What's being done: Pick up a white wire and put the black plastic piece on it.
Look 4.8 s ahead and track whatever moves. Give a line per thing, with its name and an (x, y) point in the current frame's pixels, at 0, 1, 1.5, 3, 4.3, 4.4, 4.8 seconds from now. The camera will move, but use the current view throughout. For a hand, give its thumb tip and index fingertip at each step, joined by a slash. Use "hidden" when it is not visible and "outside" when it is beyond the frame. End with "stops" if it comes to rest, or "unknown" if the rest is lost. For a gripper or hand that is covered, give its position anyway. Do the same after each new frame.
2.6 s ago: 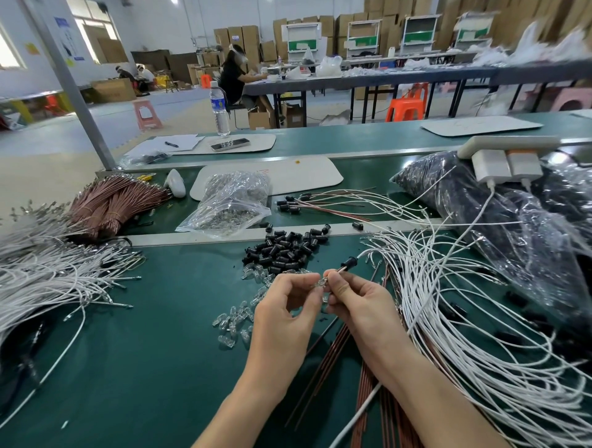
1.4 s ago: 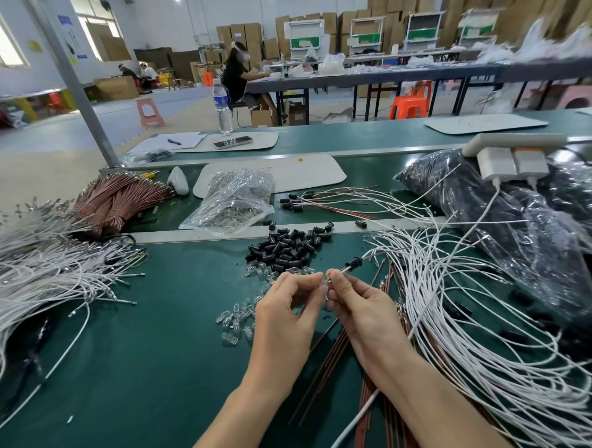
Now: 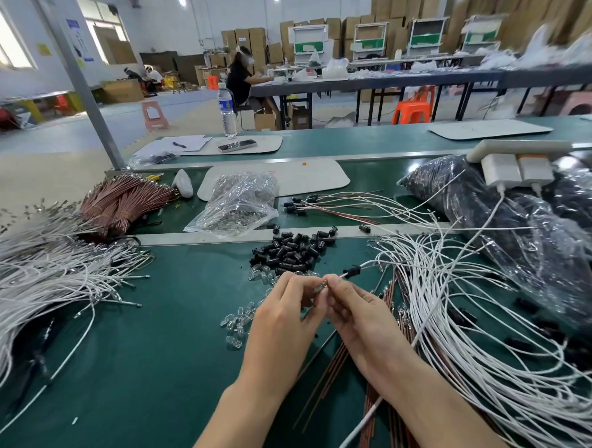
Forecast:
black plastic socket: (352, 272) (340, 270) (331, 277) (312, 283) (307, 284) (303, 287) (296, 287)
white and brown wire pair: (375, 262) (367, 258) (363, 259) (372, 277) stops
left hand: (326, 292)/(321, 285) (321, 288)/(321, 279) (325, 288)/(326, 279) (309, 284)/(316, 284) (322, 288)/(311, 289) (320, 286)/(311, 292) (308, 283)/(314, 296)
right hand: (328, 280)/(317, 281) (347, 270)/(332, 266) (337, 273)/(318, 265) (319, 285)/(313, 284) (337, 276)/(326, 277) (331, 278)/(321, 281) (329, 282)/(320, 284)

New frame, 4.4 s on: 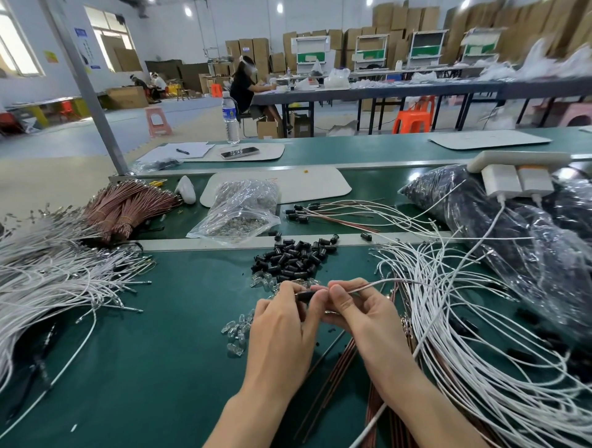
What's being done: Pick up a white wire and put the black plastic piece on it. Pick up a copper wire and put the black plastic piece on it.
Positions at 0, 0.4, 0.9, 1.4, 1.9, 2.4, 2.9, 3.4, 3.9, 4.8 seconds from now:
black plastic socket: (305, 296) (298, 295) (245, 276) (185, 248) hidden hidden hidden hidden hidden hidden
white and brown wire pair: (372, 285) (371, 285) (346, 275) (314, 243) (362, 208) (356, 211) stops
copper-brown wire: hidden hidden hidden hidden hidden (350, 352) (259, 260) (231, 265) stops
left hand: (323, 295)/(313, 301) (311, 292)/(316, 304) (261, 265)/(270, 275) (198, 242)/(210, 250) (303, 225)/(299, 229) (319, 336)/(323, 343) (223, 242)/(230, 239) (214, 266)/(217, 266) stops
right hand: (333, 287)/(323, 290) (331, 290)/(322, 293) (356, 279)/(344, 271) (367, 236)/(351, 232) (391, 209)/(384, 214) (381, 240)/(371, 237) (328, 279)/(320, 263) (303, 261)/(311, 255) (300, 258)/(309, 255) (302, 242)/(303, 249)

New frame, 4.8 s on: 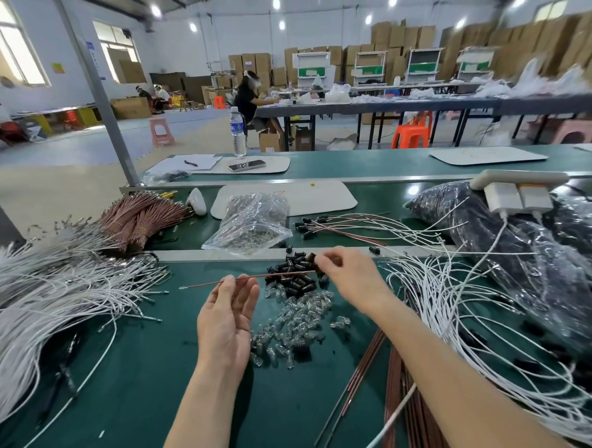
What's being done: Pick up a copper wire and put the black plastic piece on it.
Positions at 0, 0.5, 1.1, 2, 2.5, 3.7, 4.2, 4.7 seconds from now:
copper-brown wire: (247, 277) (283, 282) (285, 284) (297, 288) (290, 296) (300, 304) (350, 295) (446, 272)
black plastic socket: (320, 271) (366, 292) (356, 297) (368, 288) (357, 298) (346, 303) (359, 296) (420, 274)
left hand: (233, 276)/(239, 277) (268, 278)/(272, 277) (273, 280)/(275, 280) (283, 280)/(292, 288) (318, 294)/(324, 300) (332, 299)/(334, 297) (324, 293)/(325, 297) (356, 317)/(351, 311)
right hand: (317, 256)/(317, 262) (368, 295)/(361, 281) (359, 303)/(358, 275) (373, 301)/(372, 270) (358, 301)/(359, 274) (346, 306)/(347, 283) (367, 302)/(359, 287) (435, 267)/(419, 268)

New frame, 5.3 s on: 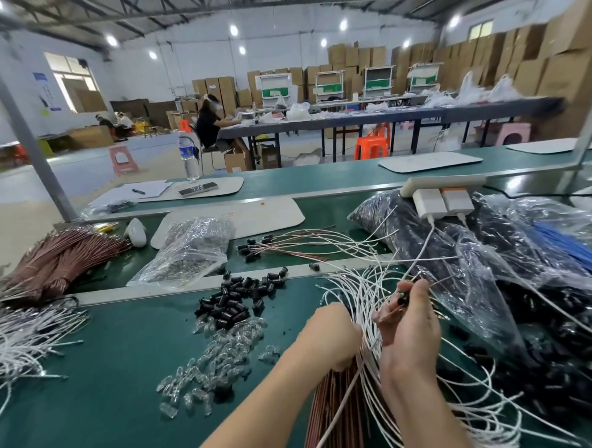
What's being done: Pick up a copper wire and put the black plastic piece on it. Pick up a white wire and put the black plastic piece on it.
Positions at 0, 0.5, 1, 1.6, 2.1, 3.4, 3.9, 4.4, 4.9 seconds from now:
copper-brown wire: (416, 291) (370, 280) (331, 293) (335, 295) (332, 291) (316, 284) (317, 288) (321, 287) (324, 284)
black plastic socket: (404, 298) (349, 296) (313, 312) (316, 309) (312, 310) (289, 316) (291, 317) (297, 312) (301, 308)
white wire: (359, 323) (217, 269) (147, 345) (159, 344) (160, 344) (185, 387) (187, 391) (179, 384) (185, 382)
left hand: (346, 324)/(342, 339) (158, 239)/(170, 249) (157, 345)/(153, 361) (249, 379)/(267, 376) (245, 378)/(249, 380) (270, 339)/(270, 345) (274, 344)/(273, 350) (263, 338)/(266, 333) (274, 352)/(270, 355)
right hand: (421, 279)/(396, 285) (357, 282)/(335, 286) (320, 297)/(301, 302) (309, 316)/(302, 294) (306, 317)/(301, 296) (275, 317)/(276, 313) (281, 313)/(280, 310) (303, 309)/(286, 299) (304, 305)/(293, 296)

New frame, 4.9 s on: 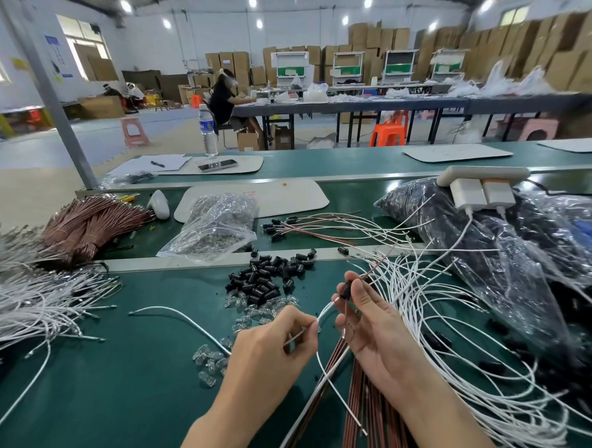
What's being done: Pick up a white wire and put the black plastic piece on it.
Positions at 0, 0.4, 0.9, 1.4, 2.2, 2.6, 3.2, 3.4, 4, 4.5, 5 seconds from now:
copper-brown wire: (372, 268) (365, 272) (359, 286) (361, 287) (371, 275) (369, 274) (363, 285) (360, 287) (356, 277) stops
black plastic socket: (346, 290) (337, 296) (323, 302) (321, 304) (336, 291) (334, 293) (329, 301) (324, 304) (324, 305) (321, 304) (316, 305)
white wire: (229, 353) (230, 353) (225, 354) (224, 353) (209, 348) (204, 349) (221, 336) (211, 354) (216, 356) (284, 318) (303, 313)
left hand: (316, 331)/(313, 334) (316, 326)/(304, 334) (309, 321)/(302, 325) (304, 326)/(295, 328) (305, 325)/(301, 314) (299, 323)/(298, 320) (298, 331)/(295, 333) (299, 331)/(292, 333) (304, 328)/(303, 324) (301, 320)/(299, 318) (302, 325)/(298, 320)
right hand: (349, 287)/(338, 278) (339, 292)/(329, 282) (326, 301)/(314, 288) (324, 306)/(315, 289) (341, 296)/(328, 281) (341, 294)/(326, 279) (331, 300)/(319, 289) (326, 304)/(314, 292) (329, 302)/(316, 288) (328, 301)/(316, 286) (323, 302)/(313, 284)

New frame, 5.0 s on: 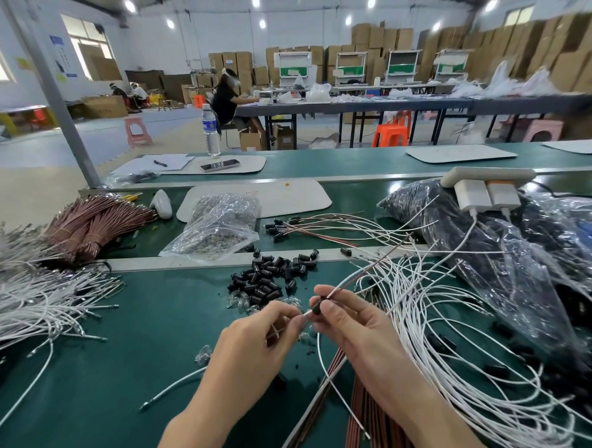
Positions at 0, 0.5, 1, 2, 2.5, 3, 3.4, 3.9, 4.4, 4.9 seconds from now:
copper-brown wire: (359, 277) (370, 273) (376, 275) (369, 286) (369, 284) (377, 285) (371, 293) (376, 294) stops
black plastic socket: (318, 307) (337, 293) (340, 292) (323, 302) (321, 304) (330, 298) (317, 305) (321, 304) stops
white wire: (305, 315) (315, 303) (354, 281) (349, 278) (357, 269) (365, 267) (366, 273) (366, 266) stops
left hand: (304, 326)/(300, 322) (300, 323)/(297, 316) (302, 323)/(300, 324) (302, 324)/(306, 317) (311, 319)/(314, 311) (303, 315)/(309, 310) (307, 315)/(311, 304) (297, 306)/(303, 309) (288, 303)/(307, 311) (300, 310)/(309, 316)
right hand: (326, 304)/(315, 286) (342, 294)/(332, 277) (346, 293)/(337, 275) (329, 304)/(319, 284) (331, 298)/(319, 286) (337, 293)/(326, 284) (325, 303)/(316, 292) (327, 300)/(318, 288) (328, 302)/(318, 290) (318, 304)/(313, 291)

